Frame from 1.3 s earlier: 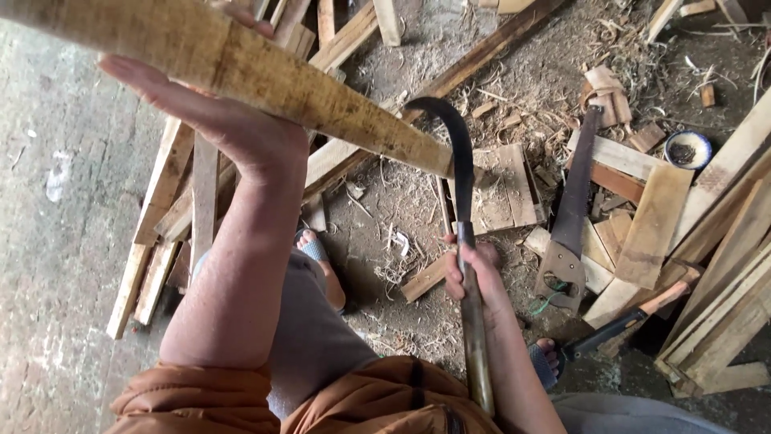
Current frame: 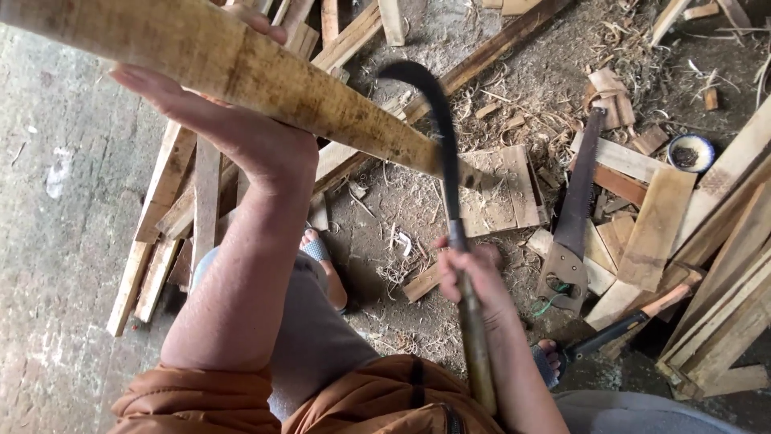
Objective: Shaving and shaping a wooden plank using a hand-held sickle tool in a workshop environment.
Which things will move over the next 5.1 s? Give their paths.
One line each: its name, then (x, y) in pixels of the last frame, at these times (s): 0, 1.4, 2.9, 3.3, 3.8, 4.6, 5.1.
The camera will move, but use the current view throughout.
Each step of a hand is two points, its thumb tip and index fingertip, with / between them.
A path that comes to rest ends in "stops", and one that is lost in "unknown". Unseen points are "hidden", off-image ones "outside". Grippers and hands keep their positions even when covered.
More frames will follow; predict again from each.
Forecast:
long wooden plank: (289, 90) (289, 88) (287, 94) (315, 91) stops
long-handled sickle: (457, 229) (462, 235) (452, 238) (478, 232) (478, 237) (474, 234) (469, 236)
left hand: (141, 99)/outside (147, 93)/(116, 11) (177, 92)/(102, 68) (163, 109)/outside (156, 93)/(107, 13) (157, 103)/outside (159, 108)/(135, 0)
right hand: (446, 259)/(438, 245) (451, 254)/(441, 246) (446, 258)/(436, 251) (471, 250)/(459, 245) (469, 249)/(459, 246) (462, 251)/(454, 245) (457, 256)/(452, 248)

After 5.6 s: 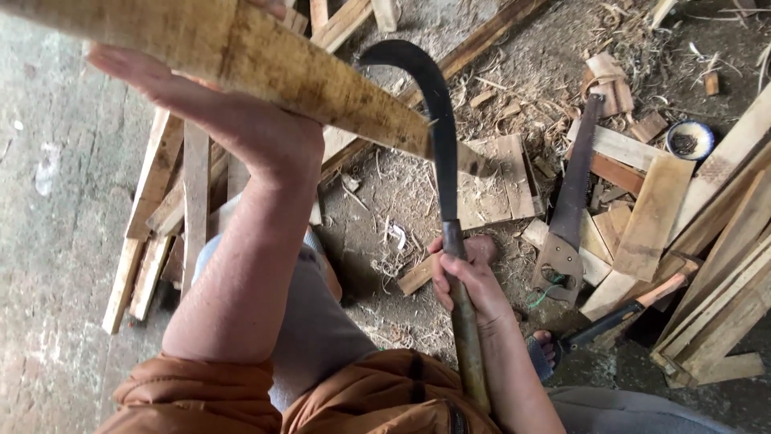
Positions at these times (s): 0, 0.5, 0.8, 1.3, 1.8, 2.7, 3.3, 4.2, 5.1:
long wooden plank: (296, 78) (297, 85) (297, 79) (294, 89) (294, 88) (290, 84) (278, 77) (276, 76) (286, 68)
long-handled sickle: (452, 229) (456, 229) (462, 228) (455, 228) (467, 232) (462, 225) (468, 220) (496, 229) (462, 227)
left hand: (157, 103)/(98, 48) (121, 96)/outside (132, 96)/outside (118, 104)/outside (120, 95)/outside (113, 91)/outside (152, 64)/(76, 18) (118, 81)/outside (160, 51)/outside
right hand: (440, 260)/(431, 251) (442, 259)/(436, 250) (448, 254)/(440, 243) (440, 258)/(433, 248) (455, 252)/(447, 243) (443, 256)/(450, 236) (451, 254)/(449, 226) (472, 258)/(475, 220) (446, 256)/(444, 230)

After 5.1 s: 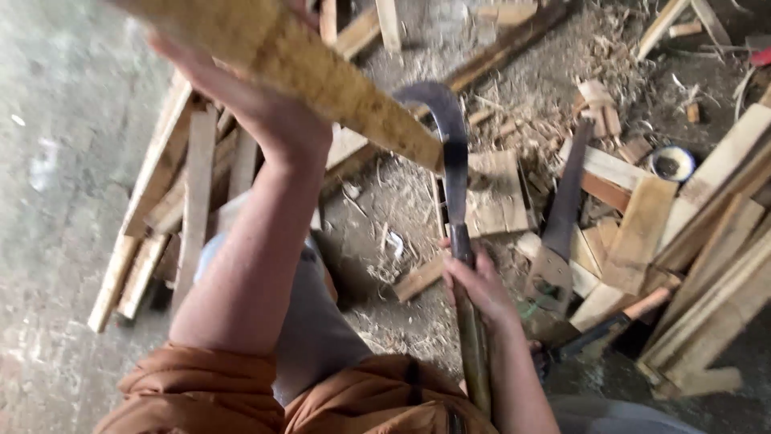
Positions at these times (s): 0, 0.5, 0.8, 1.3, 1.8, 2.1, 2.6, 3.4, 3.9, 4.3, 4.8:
long wooden plank: (311, 75) (302, 83) (285, 75) (281, 86) (235, 125) (224, 110) (178, 104) (218, 86) (193, 83) (190, 96) (178, 93)
long-handled sickle: (459, 235) (516, 221) (463, 240) (458, 241) (468, 243) (449, 251) (453, 252) (482, 247) (480, 246) (484, 254) (478, 266)
left hand: (200, 50)/outside (173, 69)/outside (217, 28)/outside (179, 54)/(108, 32) (112, 112)/(176, 51) (121, 100)/(155, 27) (110, 107)/(195, 85) (176, 78)/(241, 39) (148, 86)/(199, 55) (149, 100)/(197, 78) (115, 117)/(155, 57)
right hand: (444, 262)/(441, 238) (485, 260)/(495, 227) (457, 259)/(467, 241) (445, 267)/(454, 256) (452, 266)/(460, 250) (437, 278)/(454, 249) (439, 279)/(462, 245) (469, 274)/(476, 268) (465, 294)/(473, 289) (466, 291)/(469, 291) (459, 274)/(462, 279)

